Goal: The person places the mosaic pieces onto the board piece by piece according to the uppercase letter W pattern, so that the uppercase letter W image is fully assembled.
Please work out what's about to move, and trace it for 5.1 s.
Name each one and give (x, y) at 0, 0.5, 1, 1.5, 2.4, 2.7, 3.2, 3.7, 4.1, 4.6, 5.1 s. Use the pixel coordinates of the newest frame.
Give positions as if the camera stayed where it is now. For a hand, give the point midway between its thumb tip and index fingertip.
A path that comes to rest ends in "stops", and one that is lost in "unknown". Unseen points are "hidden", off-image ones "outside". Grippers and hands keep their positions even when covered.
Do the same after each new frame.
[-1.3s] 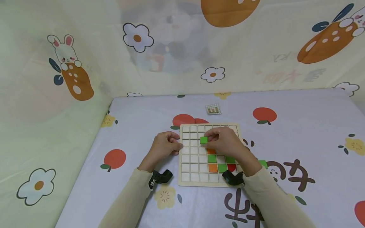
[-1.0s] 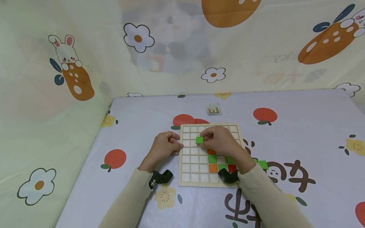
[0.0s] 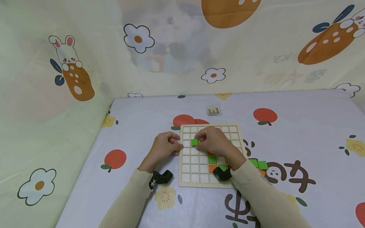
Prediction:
right hand: (201, 142) (201, 142) (201, 142) (201, 143) (201, 141) (207, 138) (245, 151) (264, 171) (264, 173) (262, 173) (261, 174)

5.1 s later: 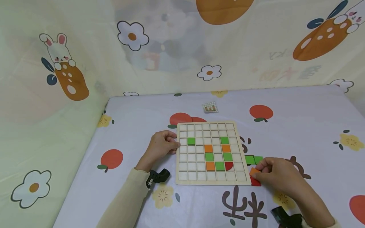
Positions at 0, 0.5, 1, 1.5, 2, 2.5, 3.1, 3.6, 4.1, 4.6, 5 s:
orange square tile: (254, 172) (255, 174) (253, 168) (252, 169) (253, 166) (234, 156) (213, 148) (204, 147) (198, 147) (194, 147) (192, 148)
right hand: (257, 171) (256, 172) (255, 166) (256, 167) (257, 166) (239, 157) (220, 149) (211, 147) (206, 147) (202, 148) (201, 148)

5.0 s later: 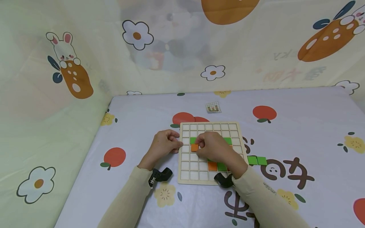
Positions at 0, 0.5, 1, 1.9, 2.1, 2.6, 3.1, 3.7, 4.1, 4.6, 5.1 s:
right hand: (203, 148) (203, 149) (203, 149) (202, 148) (202, 149) (205, 146) (229, 145) (262, 159) (264, 162) (264, 161) (261, 158)

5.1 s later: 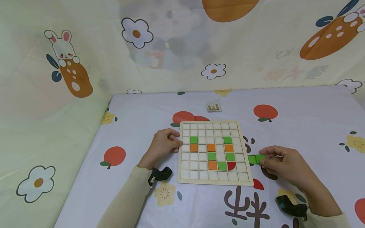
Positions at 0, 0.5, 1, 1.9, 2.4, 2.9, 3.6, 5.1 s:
green square tile: (261, 158) (257, 160) (257, 159) (228, 151) (215, 151) (206, 152) (198, 153) (194, 154)
right hand: (262, 157) (261, 159) (259, 159) (232, 151) (220, 152) (213, 153) (205, 153) (201, 154)

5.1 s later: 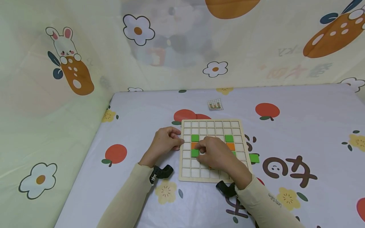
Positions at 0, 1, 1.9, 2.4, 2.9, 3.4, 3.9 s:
right hand: (203, 153) (202, 153) (204, 152) (233, 156) (254, 170) (257, 178) (259, 180)

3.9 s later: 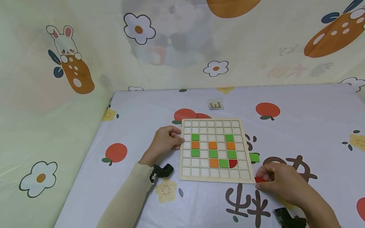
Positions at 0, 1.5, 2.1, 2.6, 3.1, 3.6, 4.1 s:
red quarter-circle tile: (259, 180) (259, 171) (259, 172) (258, 169) (248, 165) (237, 164) (220, 160)
right hand: (260, 180) (260, 169) (260, 171) (261, 170) (250, 165) (239, 163) (224, 160)

